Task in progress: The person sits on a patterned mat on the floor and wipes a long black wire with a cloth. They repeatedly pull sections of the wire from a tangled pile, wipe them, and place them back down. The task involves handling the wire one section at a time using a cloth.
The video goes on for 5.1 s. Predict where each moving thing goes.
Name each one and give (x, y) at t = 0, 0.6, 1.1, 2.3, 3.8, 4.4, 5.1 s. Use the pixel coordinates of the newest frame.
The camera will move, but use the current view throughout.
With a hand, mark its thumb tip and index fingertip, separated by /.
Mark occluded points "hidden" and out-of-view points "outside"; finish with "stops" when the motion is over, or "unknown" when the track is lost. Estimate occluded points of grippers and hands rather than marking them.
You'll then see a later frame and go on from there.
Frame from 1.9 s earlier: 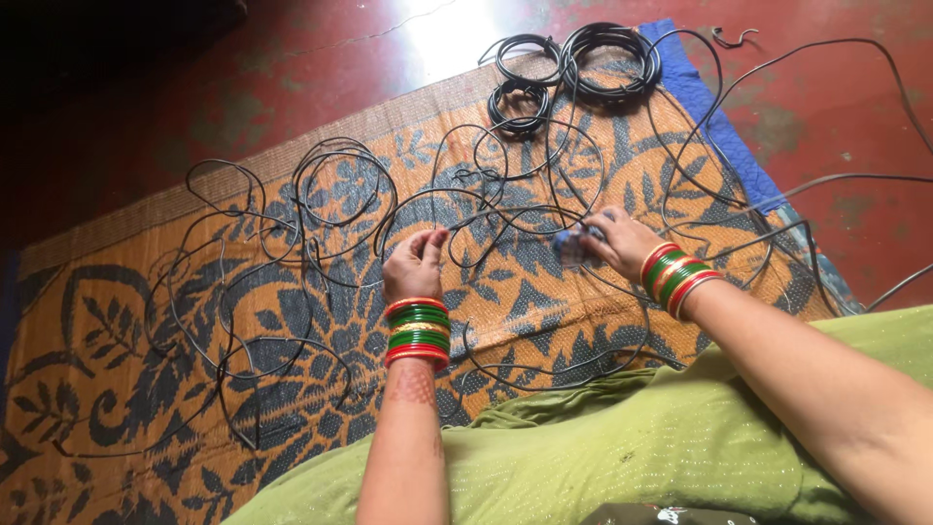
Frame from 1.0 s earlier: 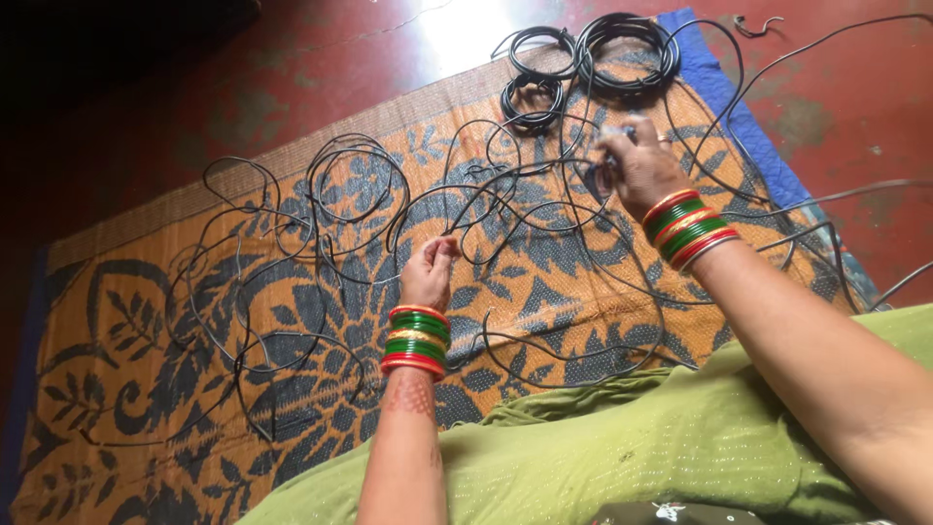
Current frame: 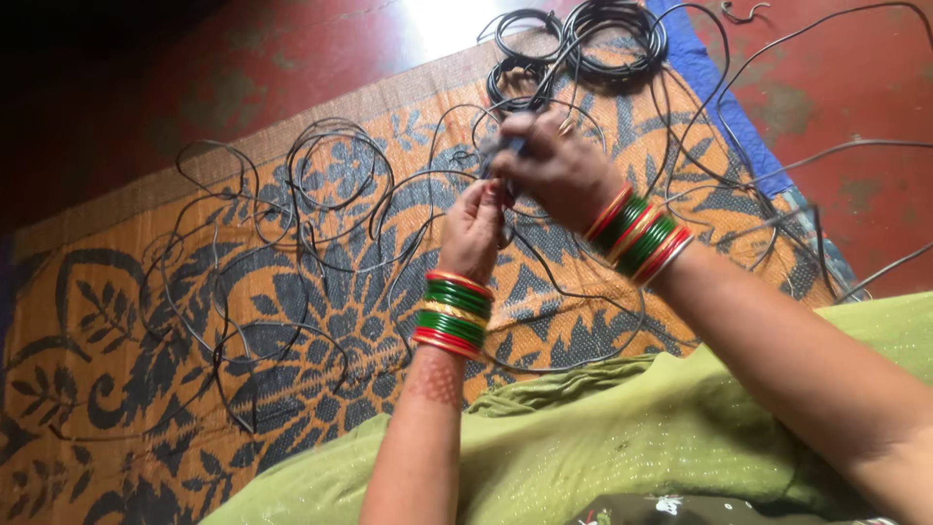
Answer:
blue checked cloth: (499, 153) (557, 51) (592, 91) (624, 331) (700, 268) (685, 250) (660, 280)
long black wire: (499, 182) (521, 105) (530, 162) (520, 212) (540, 227) (541, 216) (532, 217)
left hand: (495, 187)/(514, 197) (510, 146)/(510, 165) (497, 165)/(501, 184) (399, 168)/(404, 163) (434, 219)/(445, 217) (436, 239)/(446, 240) (448, 252)/(459, 255)
right hand: (505, 166)/(503, 158) (577, 41)/(569, 39) (602, 92)/(589, 77) (627, 313)/(629, 295) (672, 225)/(657, 232) (689, 191)/(674, 202) (649, 223)/(638, 245)

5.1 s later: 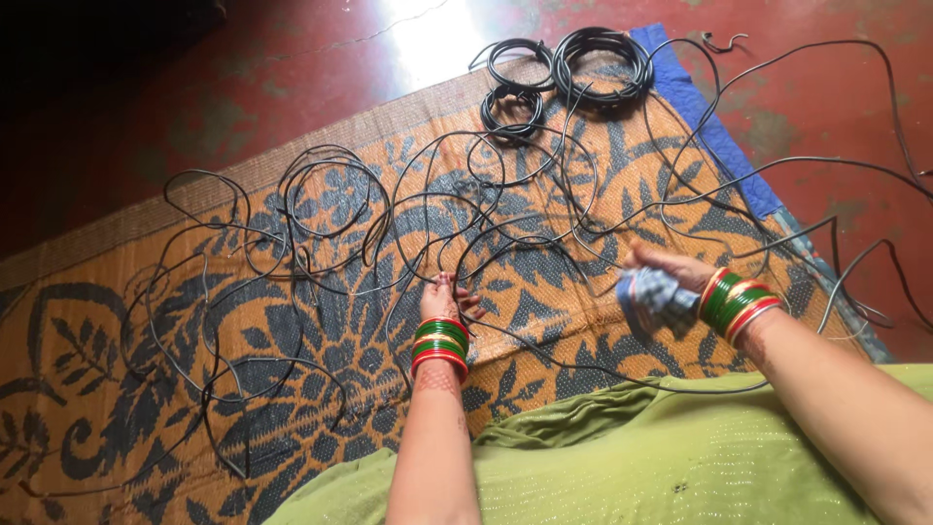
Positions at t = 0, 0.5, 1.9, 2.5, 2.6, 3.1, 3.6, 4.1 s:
blue checked cloth: (655, 300) (642, 322) (591, 350) (472, 201) (484, 192) (520, 169) (479, 186) hidden
long black wire: (525, 241) (521, 253) (487, 269) (485, 240) (468, 193) (548, 265) (434, 202) (425, 188)
left hand: (441, 277)/(452, 280) (446, 227)/(457, 226) (417, 193)/(452, 228) (478, 225)/(480, 205) (492, 231)/(494, 212) (547, 314)/(551, 313) (405, 257)/(423, 260) (417, 200)/(396, 213)
right hand: (641, 245)/(631, 266) (611, 272)/(612, 290) (602, 292)/(593, 281) (500, 220)/(492, 198) (479, 241)/(463, 218) (536, 118)/(531, 109) (535, 139)/(526, 129) (475, 161)/(467, 150)

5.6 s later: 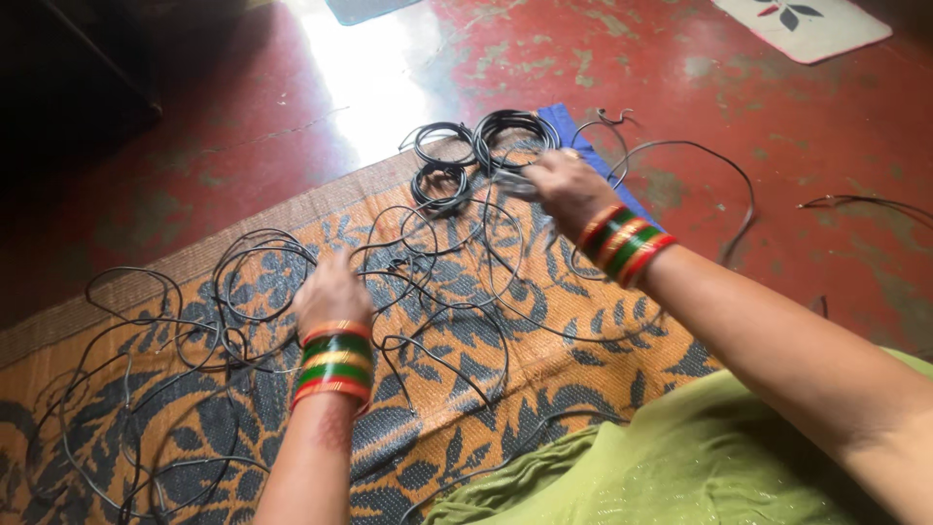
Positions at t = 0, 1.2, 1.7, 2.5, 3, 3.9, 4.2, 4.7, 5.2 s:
blue checked cloth: (516, 181) (497, 234) (500, 218) (518, 246) (503, 258) (503, 242) (474, 227) (479, 202) (556, 143)
long black wire: (430, 219) (413, 169) (477, 183) (469, 294) (492, 244) (484, 286) (481, 257) (483, 221) (460, 176)
left hand: (359, 262)/(352, 258) (360, 199)/(356, 206) (480, 200)/(459, 197) (464, 283)/(461, 287) (501, 270)/(498, 251) (470, 307)/(468, 304) (477, 269)/(472, 282) (500, 219)/(483, 222) (407, 239)/(409, 244)
right hand: (537, 189)/(524, 178) (534, 164)/(521, 148) (513, 177)/(501, 165) (534, 179)/(526, 162) (493, 258)/(494, 251) (519, 239)/(492, 225) (494, 220)/(478, 213) (501, 210)/(484, 190) (560, 128)/(558, 114)

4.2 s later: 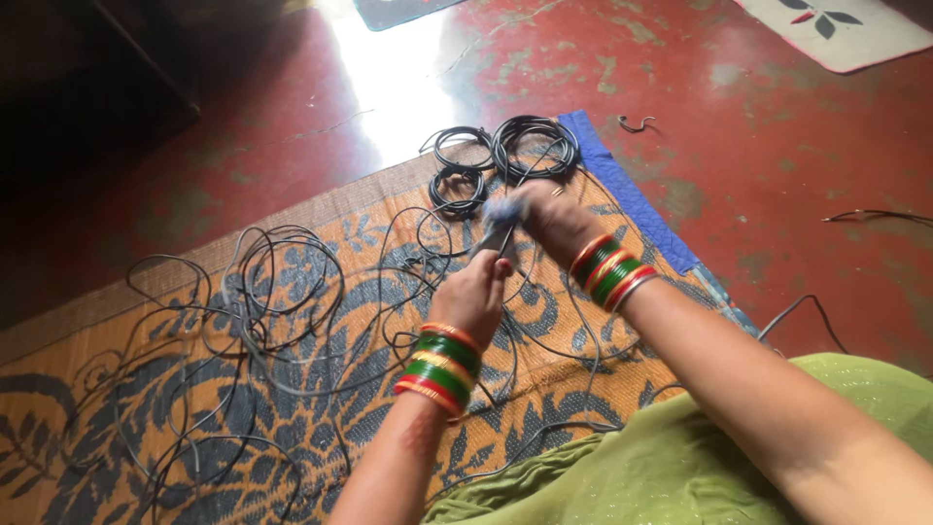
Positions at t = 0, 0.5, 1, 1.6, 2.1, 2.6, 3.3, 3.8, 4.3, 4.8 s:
blue checked cloth: (500, 219) (506, 194) (588, 139) (591, 179) (608, 148) (554, 256) (546, 248) (567, 234) (653, 249) (604, 341)
long black wire: (504, 248) (509, 213) (489, 167) (485, 158) (508, 218) (498, 245) (506, 240) (503, 244) (515, 236) (533, 230)
left hand: (500, 260)/(494, 272) (526, 212)/(509, 214) (434, 226)/(435, 231) (450, 183)/(450, 198) (439, 240)/(440, 239) (463, 259)/(457, 269) (497, 254)/(487, 251) (482, 243)/(481, 247) (473, 242)/(472, 250) (479, 234)/(476, 241)
right hand: (520, 213)/(505, 205) (527, 203)/(512, 182) (593, 124)/(592, 109) (603, 167)/(603, 155) (638, 137)/(640, 122) (580, 233)/(575, 223) (585, 240)/(569, 223) (607, 194)/(597, 204) (663, 206)/(662, 196) (588, 269)/(627, 246)

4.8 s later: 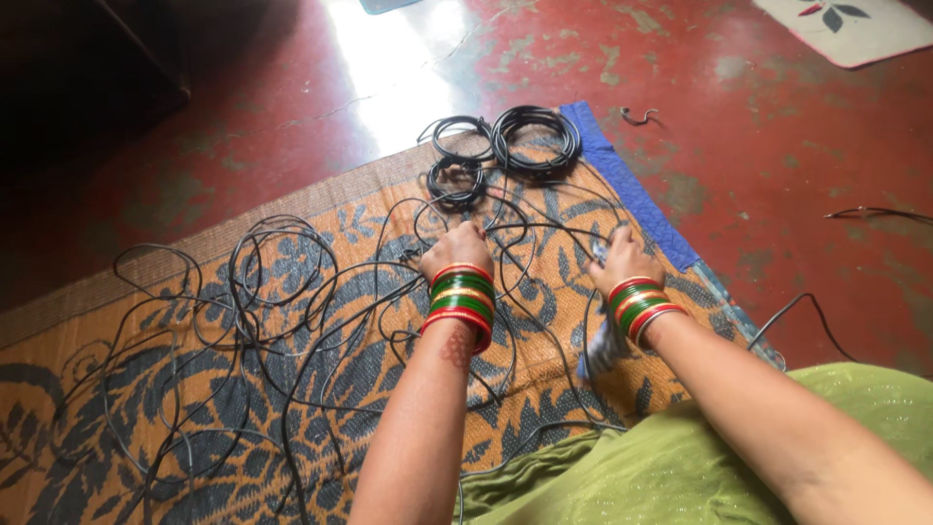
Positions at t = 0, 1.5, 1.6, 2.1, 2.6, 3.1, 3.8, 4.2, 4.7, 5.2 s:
blue checked cloth: (604, 338) (617, 259) (617, 280) (654, 250) (591, 306) (642, 250) (614, 260) (650, 248) (716, 204) (673, 192)
long black wire: (532, 226) (528, 207) (526, 210) (513, 204) (513, 181) (525, 157) (541, 205) (534, 199) (535, 212) (554, 221)
left hand: (478, 231)/(475, 238) (463, 230)/(463, 229) (465, 226)/(466, 223) (444, 227)/(454, 214) (462, 200)/(461, 189) (445, 194)/(450, 186) (505, 213)/(503, 218) (469, 217)/(468, 220) (479, 228)/(475, 233) (544, 222)/(510, 230)
right hand: (588, 266)/(627, 242) (621, 195)/(612, 196) (618, 214)/(604, 211) (622, 235)/(621, 230) (567, 271)/(563, 263) (632, 230)/(643, 225) (611, 218)/(605, 212) (663, 173)/(645, 175) (689, 111)/(665, 115) (652, 78)/(604, 94)

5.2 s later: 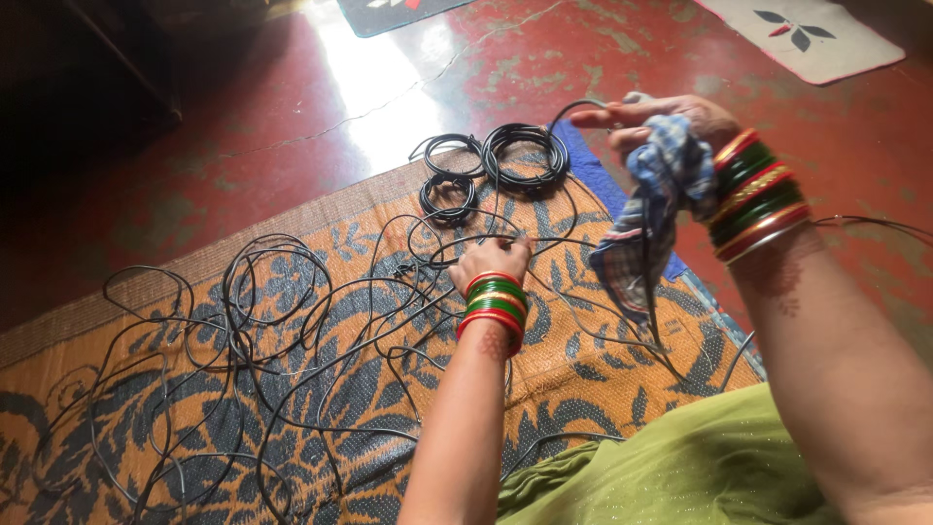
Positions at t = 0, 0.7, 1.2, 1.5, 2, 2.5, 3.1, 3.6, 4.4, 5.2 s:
blue checked cloth: (652, 211) (755, 132) (712, 163) (692, 178) (663, 198) (582, 290) (601, 349) (639, 309) hidden (533, 293)
long black wire: (539, 241) (539, 215) (513, 264) (510, 244) (497, 235) (484, 266) (476, 292) (494, 314) (506, 304) (484, 306)
left hand: (530, 241)/(497, 250) (482, 261)/(475, 261) (438, 292)/(434, 290) (436, 269)/(438, 269) (398, 280)/(415, 294) (417, 287)/(418, 291) (419, 287)/(416, 287) (413, 285)/(409, 288) (452, 322)/(449, 312) (438, 287)/(441, 292)
right hand: (626, 106)/(583, 120) outside unknown

